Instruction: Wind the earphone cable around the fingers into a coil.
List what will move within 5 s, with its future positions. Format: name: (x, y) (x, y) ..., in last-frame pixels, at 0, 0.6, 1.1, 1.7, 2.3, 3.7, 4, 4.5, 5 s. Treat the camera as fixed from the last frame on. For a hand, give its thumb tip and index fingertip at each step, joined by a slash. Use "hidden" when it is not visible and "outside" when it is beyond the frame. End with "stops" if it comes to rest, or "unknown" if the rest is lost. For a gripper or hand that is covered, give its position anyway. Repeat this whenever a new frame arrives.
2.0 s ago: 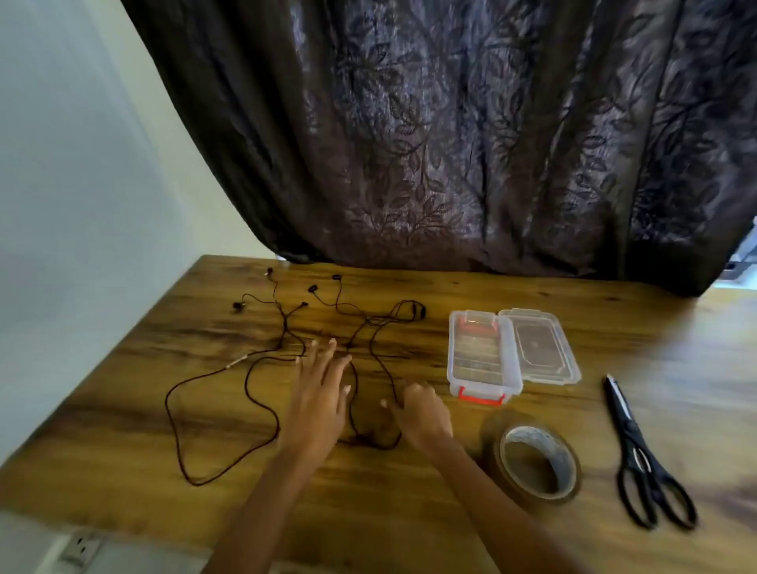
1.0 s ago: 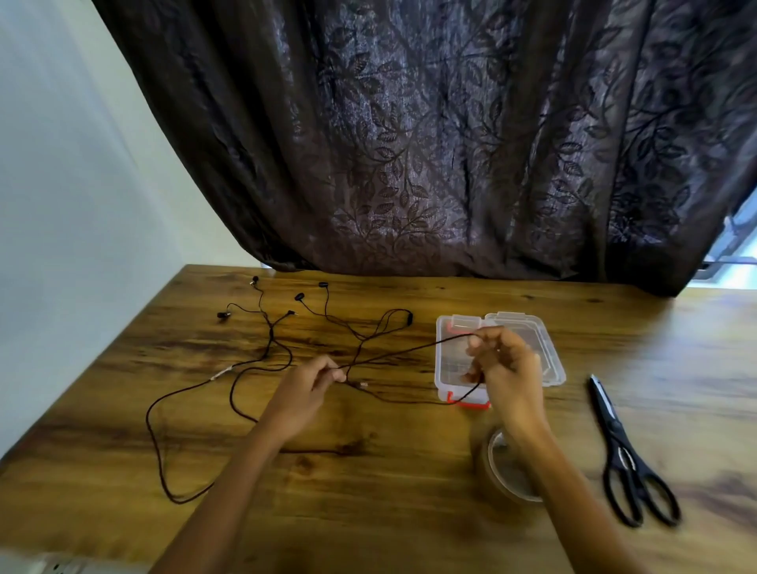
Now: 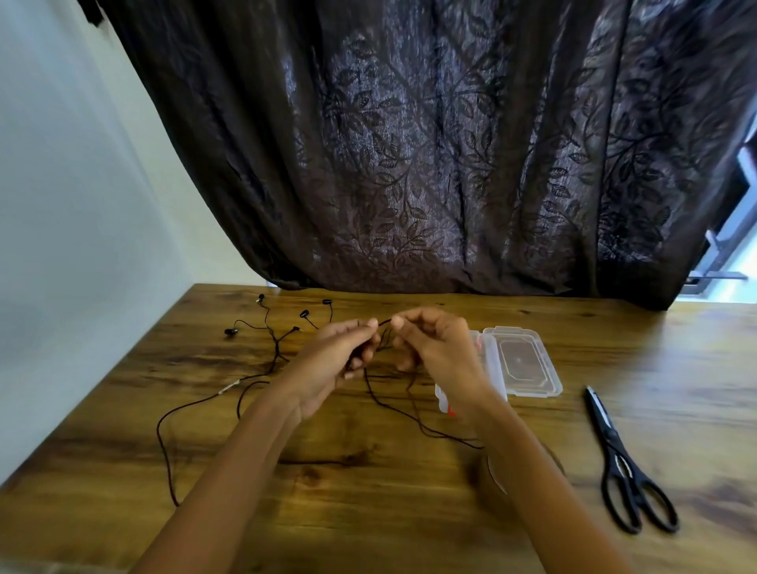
black wired earphones: (378, 355) (379, 336) (423, 332) (472, 311) (435, 232) (449, 158) (433, 173) (453, 171) (444, 136)
left hand: (376, 321)/(385, 340) (381, 246)/(387, 228) (417, 258)/(443, 250) (412, 138)/(456, 146) (381, 76)/(445, 95) (418, 63)/(477, 58) (426, 85)/(456, 64) (462, 123)/(498, 137) (458, 68)/(509, 101)
right hand: (392, 321)/(388, 325) (399, 334)/(391, 331) (418, 242)/(415, 237) (461, 169)/(458, 179) (440, 255)/(424, 235) (469, 196)/(470, 219) (449, 215)/(442, 198) (477, 132)/(488, 108) (521, 76)/(529, 76)

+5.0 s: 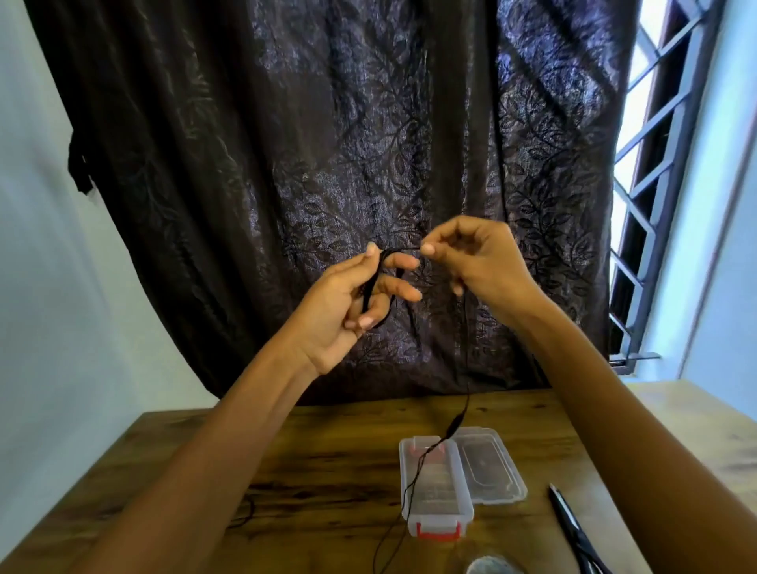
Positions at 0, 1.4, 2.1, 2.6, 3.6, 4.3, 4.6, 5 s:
black wired earphones: (374, 284) (387, 257) (370, 258) (356, 263) (360, 279) (345, 288) (368, 315) (371, 308)
left hand: (374, 247)/(412, 269) (377, 212)/(439, 249) (355, 216)/(404, 220) (335, 230)/(372, 225) (347, 238)/(408, 259) (328, 257)/(355, 248) (362, 273)/(401, 316) (378, 277)/(416, 305)
right hand: (420, 247)/(425, 248) (407, 209)/(411, 195) (394, 292)/(378, 304) (388, 346)/(390, 352) (415, 296)/(409, 302) (378, 359)/(375, 351) (382, 306)/(369, 307) (391, 268)/(394, 266)

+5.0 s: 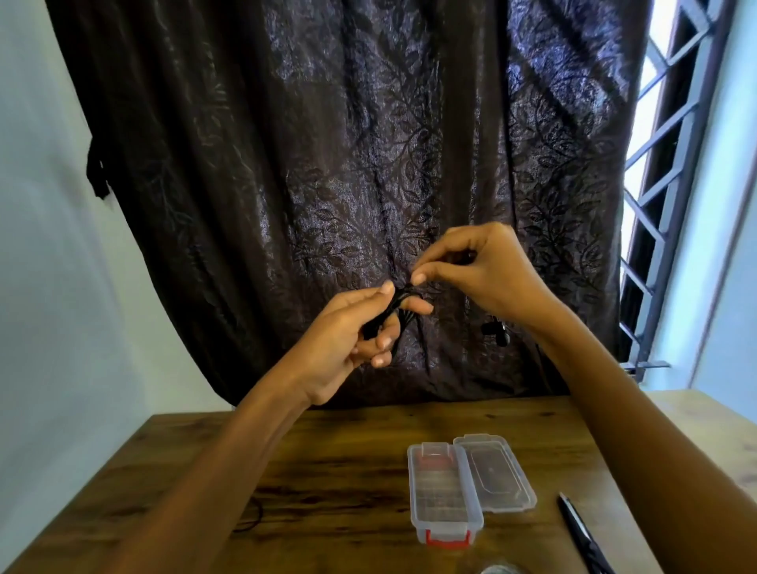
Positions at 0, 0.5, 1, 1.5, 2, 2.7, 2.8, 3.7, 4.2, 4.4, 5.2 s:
black wired earphones: (388, 312) (372, 298) (371, 309) (377, 309) (389, 328) (376, 361) (376, 370) (346, 561) outside outside outside
left hand: (395, 283)/(432, 311) (367, 264)/(413, 267) (362, 275)/(387, 263) (363, 276)/(389, 264) (371, 283)/(433, 317) (365, 313)/(381, 351) (365, 321)/(380, 360) (352, 535)/(352, 542) outside outside/(365, 552) (368, 555)/(360, 557)
right hand: (407, 274)/(411, 272) (412, 332)/(401, 321) (390, 374)/(400, 372) (374, 363)/(374, 340) (376, 331)/(370, 304) (390, 364)/(385, 348) (390, 375)/(393, 361) (357, 556)/(363, 550) outside outside outside

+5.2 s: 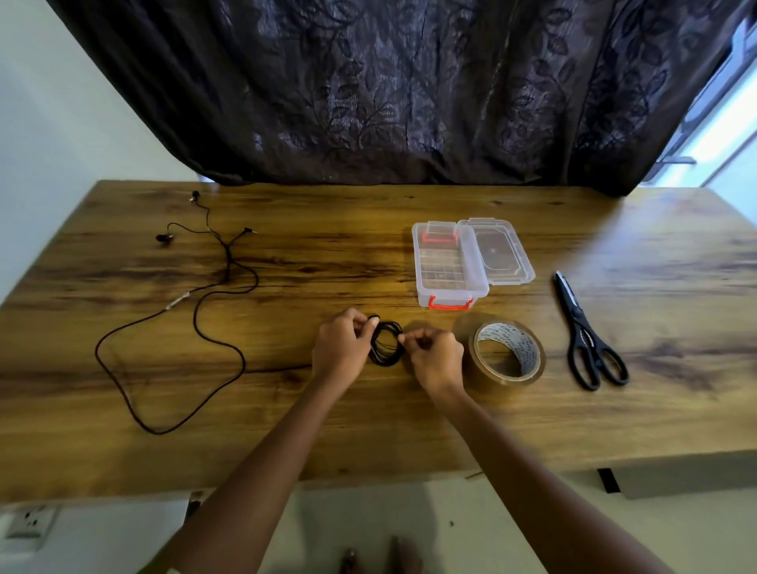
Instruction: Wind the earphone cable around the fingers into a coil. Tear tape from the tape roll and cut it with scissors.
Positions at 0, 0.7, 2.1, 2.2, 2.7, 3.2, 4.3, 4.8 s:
brown packing tape roll: (502, 352) (502, 352) (502, 352) (502, 352) (502, 352) (503, 354) (520, 310) (521, 295)
left hand: (375, 314)/(365, 315) (377, 347)/(364, 337) (373, 339)/(379, 316) (375, 336)/(378, 311) (372, 319)/(376, 307) (442, 313)/(448, 307) (520, 307)/(528, 295) (516, 291)/(526, 278)
right hand: (405, 336)/(402, 334) (386, 354)/(395, 337) (387, 359)/(389, 348) (389, 361)/(388, 351) (392, 350)/(393, 337) (475, 370)/(494, 341) (547, 329)/(545, 299) (534, 311)/(534, 284)

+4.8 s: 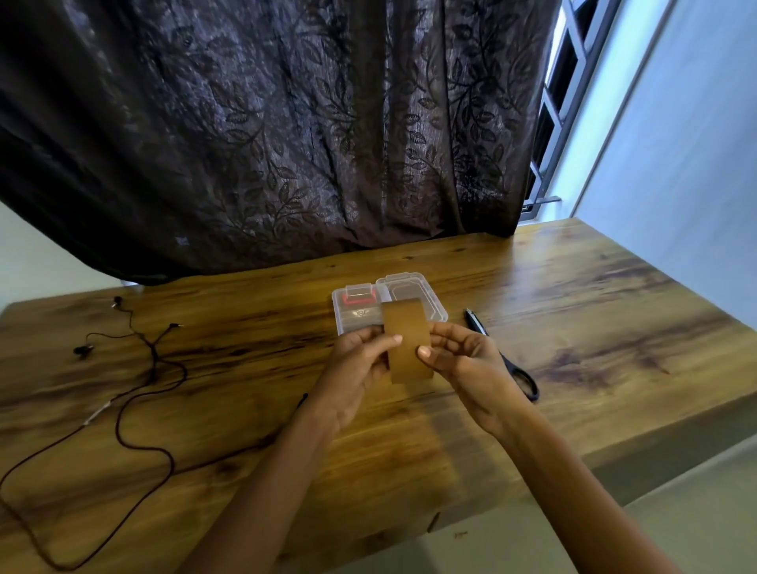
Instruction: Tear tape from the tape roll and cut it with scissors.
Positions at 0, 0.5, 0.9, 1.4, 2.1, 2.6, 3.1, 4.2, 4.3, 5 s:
brown packing tape roll: (407, 341) (414, 332) (411, 325) (411, 323) (409, 320) (411, 320) (423, 318) (422, 329) stops
left hand: (404, 337)/(409, 326) (409, 334)/(419, 319) (407, 317)/(419, 305) (406, 319)/(419, 307) (402, 316)/(419, 310) (404, 304)/(417, 320) (409, 309)/(430, 312) (403, 299)/(403, 308) (397, 298)/(406, 300) (402, 308)/(404, 314)
right hand: (421, 352)/(417, 329) (432, 327)/(421, 320) (429, 354)/(419, 329) (428, 335)/(419, 319) (429, 331)/(418, 317) (426, 351)/(425, 331) (447, 333)/(435, 316) (445, 337)/(433, 321) stops

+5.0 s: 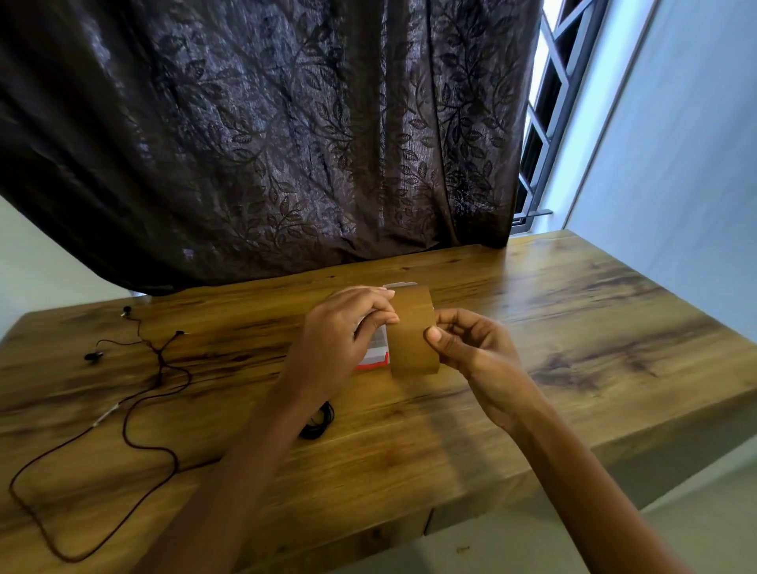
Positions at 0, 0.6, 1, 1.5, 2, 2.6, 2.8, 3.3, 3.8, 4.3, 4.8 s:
brown packing tape roll: (412, 330) (411, 336) (418, 332) (414, 330) (410, 330) (428, 327) (429, 325) (399, 338) (401, 347) (401, 341) (405, 333)
black scissors: (523, 359) (523, 359) (523, 359) (523, 359) (523, 359) (523, 359) (523, 359) (523, 359) (512, 355) (525, 298) (510, 204)
left hand: (390, 307)/(392, 312) (379, 301)/(389, 307) (420, 313)/(417, 280) (401, 292)/(399, 300) (379, 265)/(382, 274) (395, 274)/(405, 284) (425, 310)/(412, 272) (403, 327)/(405, 289) (403, 329)/(408, 304) (402, 325)/(408, 303) (405, 321)/(405, 280)
right hand: (431, 336)/(420, 320) (429, 340)/(424, 328) (438, 328)/(425, 318) (434, 334)/(425, 319) (425, 345)/(418, 322) (450, 344)/(441, 325) (448, 342)/(437, 321) (471, 359)/(478, 364) (500, 383)/(508, 387) (475, 342)/(468, 338) (425, 303)/(434, 272)

